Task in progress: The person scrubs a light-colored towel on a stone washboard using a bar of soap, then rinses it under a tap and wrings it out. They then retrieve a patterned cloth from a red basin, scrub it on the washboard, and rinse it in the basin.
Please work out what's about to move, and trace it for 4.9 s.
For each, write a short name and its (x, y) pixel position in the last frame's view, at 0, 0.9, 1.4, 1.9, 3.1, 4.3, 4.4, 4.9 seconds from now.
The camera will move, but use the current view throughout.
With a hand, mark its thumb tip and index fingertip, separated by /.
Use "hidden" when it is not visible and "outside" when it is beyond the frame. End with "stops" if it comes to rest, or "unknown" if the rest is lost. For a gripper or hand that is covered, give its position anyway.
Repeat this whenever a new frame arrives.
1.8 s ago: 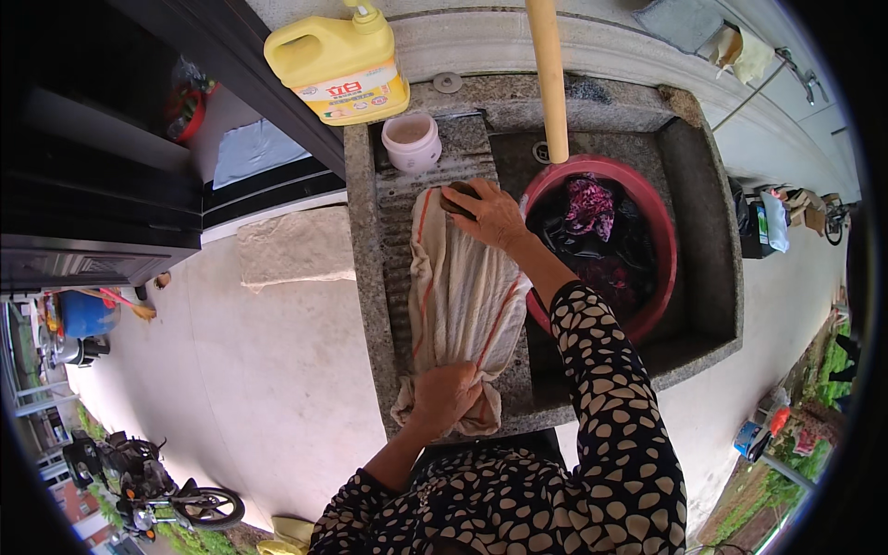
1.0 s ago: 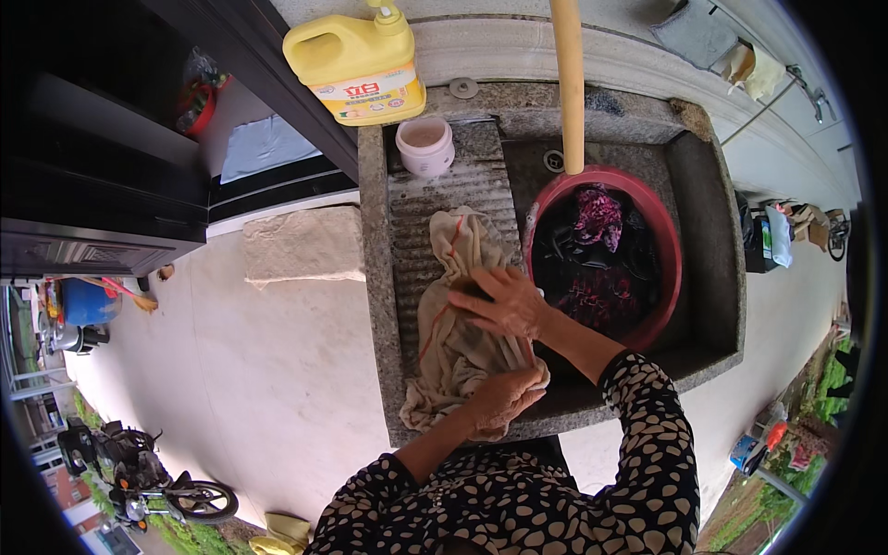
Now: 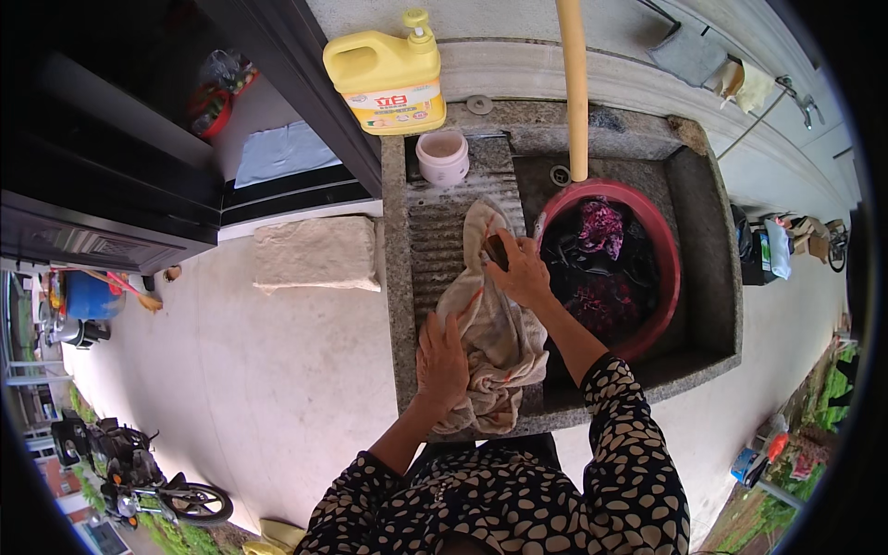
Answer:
beige towel with red stripes: (486, 330) (507, 320) (491, 296) (493, 290) (505, 318) (483, 318) (485, 300) (488, 323)
wooden scrub brush: (497, 251) (633, 206) (451, 308) (469, 334) (475, 219) (547, 204) (545, 185) (480, 270)
left hand: (462, 351)/(452, 319) (464, 377)/(452, 353) (501, 371)/(500, 353) (501, 382)/(500, 362) (495, 373)/(496, 358) (427, 368)/(413, 369) (437, 369)/(421, 372) (483, 360)/(481, 347)
right hand: (488, 268)/(501, 230) (606, 224)/(637, 145) (450, 318)/(431, 292) (465, 319)/(448, 293) (469, 238)/(467, 211) (547, 181)/(547, 163) (546, 163)/(544, 148) (475, 289)/(462, 259)

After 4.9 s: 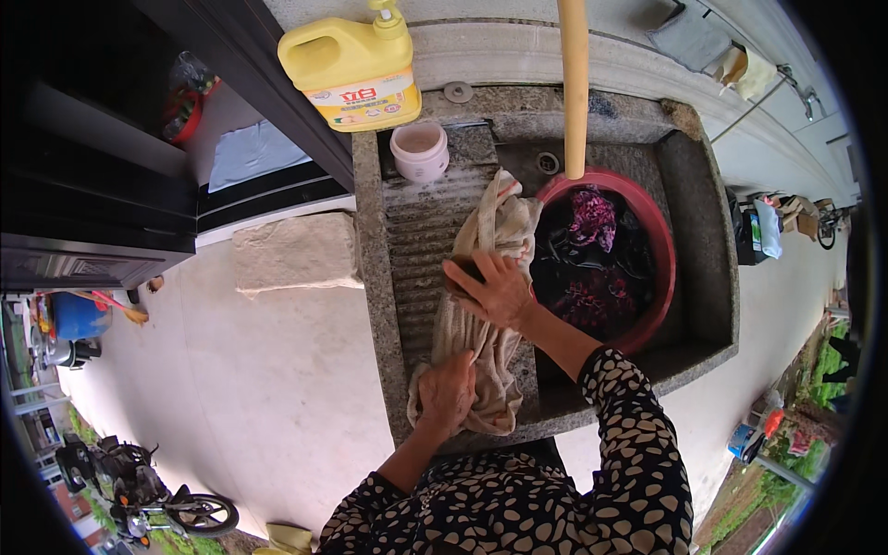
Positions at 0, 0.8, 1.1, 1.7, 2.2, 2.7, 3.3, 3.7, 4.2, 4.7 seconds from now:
beige towel with red stripes: (476, 326) (486, 309) (492, 310) (488, 311) (483, 303) (486, 313) (479, 317) (490, 311) stops
wooden scrub brush: (465, 272) (495, 186) (502, 178) (482, 184) (497, 205) (497, 205) (459, 235) (490, 170) (505, 157) (495, 154)
left hand: (473, 365)/(470, 351) (467, 354)/(463, 352) (476, 354)/(472, 351) (472, 355)/(466, 350) (460, 357)/(454, 355) (478, 325)/(457, 305) (470, 381)/(453, 368) (480, 375)/(462, 382) (480, 375)/(460, 388) (471, 380)/(457, 395)
right hand: (460, 290)/(445, 260) (484, 205)/(495, 180) (491, 189)/(506, 174) (471, 194)/(480, 165) (569, 231)/(550, 220) (546, 242)/(522, 245) (457, 262)/(446, 230) (473, 198)/(476, 171) (487, 174)/(494, 150) (477, 162)/(494, 149)

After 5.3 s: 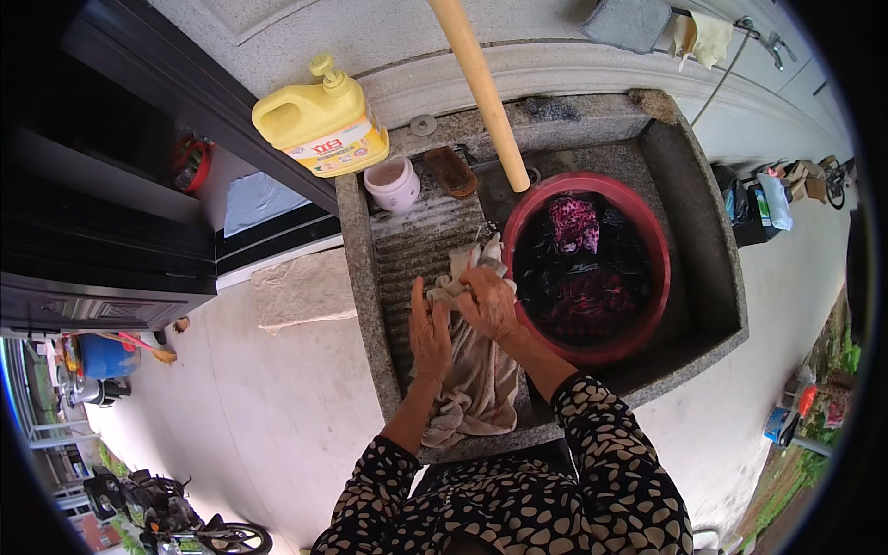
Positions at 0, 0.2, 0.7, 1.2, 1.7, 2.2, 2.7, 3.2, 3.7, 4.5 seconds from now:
beige towel with red stripes: (475, 354) (474, 376) (462, 334) (460, 332) (456, 307) (463, 324) (466, 309) (468, 308) (465, 310) (446, 290)
left hand: (442, 310)/(431, 295) (449, 322)/(444, 320) (453, 295)/(446, 303) (446, 303)/(437, 309) (423, 268)/(418, 280) (464, 299)/(455, 285) (444, 279)/(431, 297) (438, 277)/(424, 285) (452, 278)/(427, 275) (432, 259)/(421, 251)
right hand: (465, 292)/(467, 283) (452, 315)/(459, 310) (458, 306)/(466, 305) (451, 298)/(455, 292) (552, 240)/(539, 236) (488, 282)/(469, 281) outside (571, 234)/(555, 241) (529, 283)/(518, 281) (452, 252)/(460, 246)

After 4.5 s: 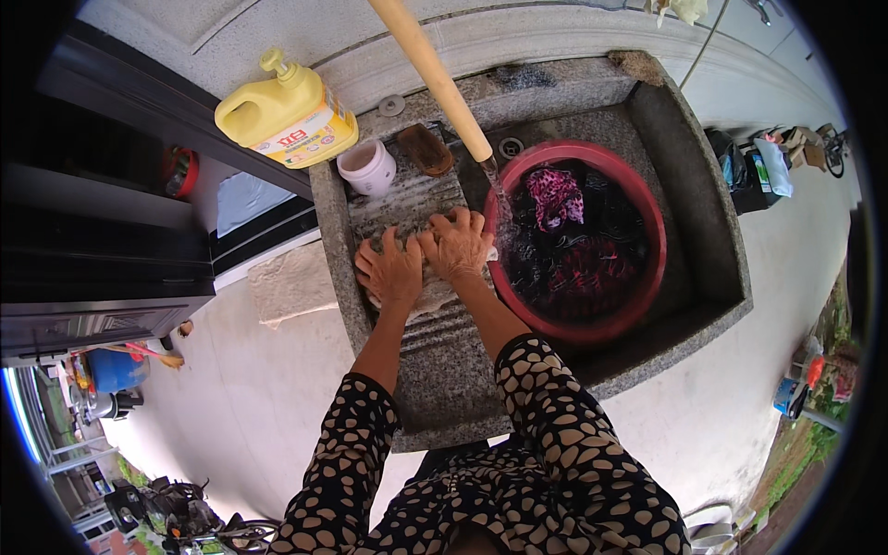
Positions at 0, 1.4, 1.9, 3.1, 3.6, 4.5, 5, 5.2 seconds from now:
beige towel with red stripes: (427, 275) (445, 308) (436, 305) (441, 329) (443, 325) (454, 348) (452, 324) (450, 334)
left hand: (411, 243)/(400, 236) (430, 282)/(424, 287) (427, 281)/(421, 290) (438, 339)/(433, 337) (412, 286)/(408, 291) (433, 309)/(430, 319) (427, 316)/(407, 305) (428, 335)/(412, 321)
right hand: (430, 235)/(438, 229) (436, 287)/(444, 286) (435, 294)/(442, 287) (444, 345)/(450, 330) (428, 283)/(437, 283) (442, 319)/(454, 323) (468, 310)/(470, 298) (480, 323)/(479, 312)

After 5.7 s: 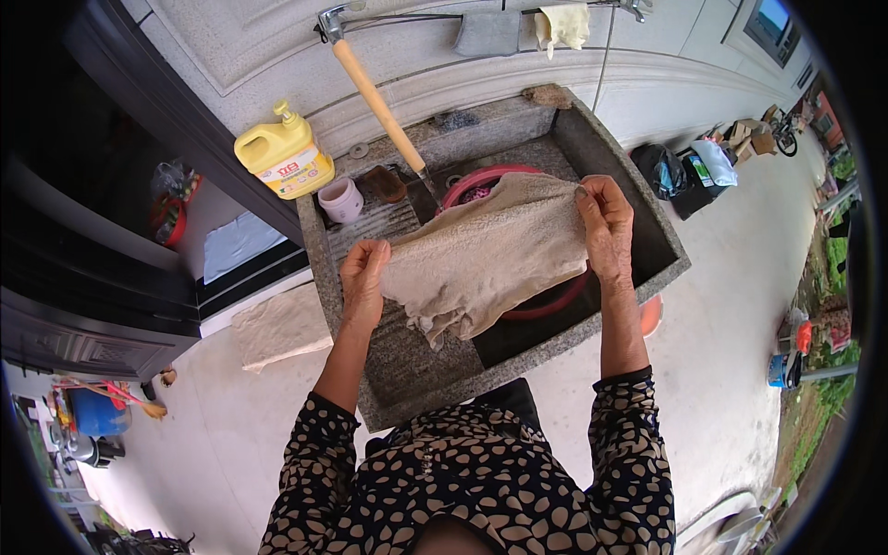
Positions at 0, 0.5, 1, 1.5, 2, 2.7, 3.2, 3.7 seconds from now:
beige towel with red stripes: (483, 257) (496, 250) (483, 282) (481, 252) (395, 231) (394, 293) stops
left hand: (380, 242)/(381, 247) (493, 271)/(468, 243) (508, 281)/(485, 273) (482, 249)/(478, 254) (352, 241)/(353, 230) (394, 299)/(383, 292) (374, 274)/(366, 279) (390, 306)/(386, 305)
right hand: (581, 194)/(581, 198) (520, 241)/(521, 209) (505, 263)/(500, 242) (516, 216)/(523, 225) (405, 185)/(411, 205) (393, 298)/(396, 290) (383, 255)/(391, 249) (392, 309)/(403, 304)

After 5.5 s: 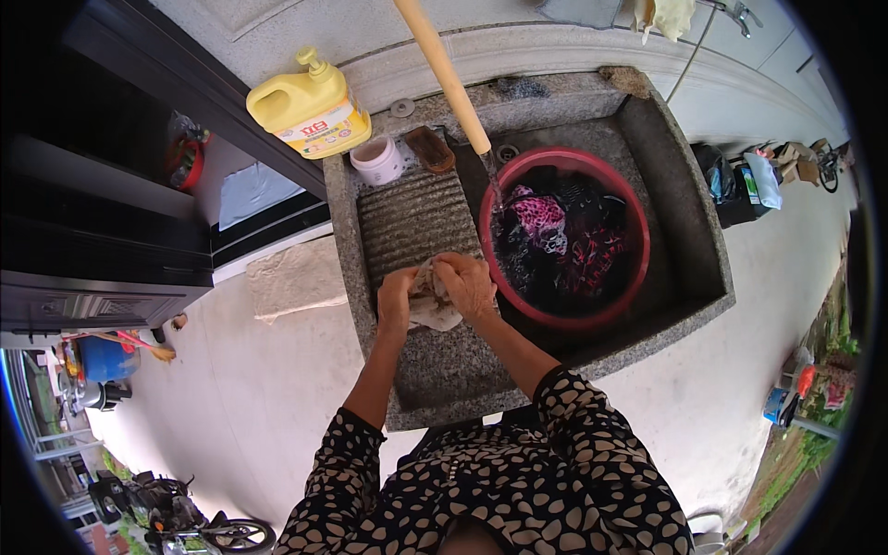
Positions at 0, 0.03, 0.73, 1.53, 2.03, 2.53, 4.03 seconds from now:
beige towel with red stripes: (433, 296) (431, 305) (433, 301) (450, 301) (440, 304) (444, 316) (444, 318)
left hand: (412, 275)/(414, 274) (408, 289)/(413, 286) (419, 269)/(409, 273) (421, 269)/(417, 281) (421, 294)/(421, 300) (432, 279)/(424, 284) (442, 305)/(423, 289)
right hand: (439, 272)/(444, 267) (439, 288)/(444, 280) (434, 267)/(439, 266) outside (436, 306)/(442, 297) (438, 282)/(447, 284) (453, 308)/(460, 296)

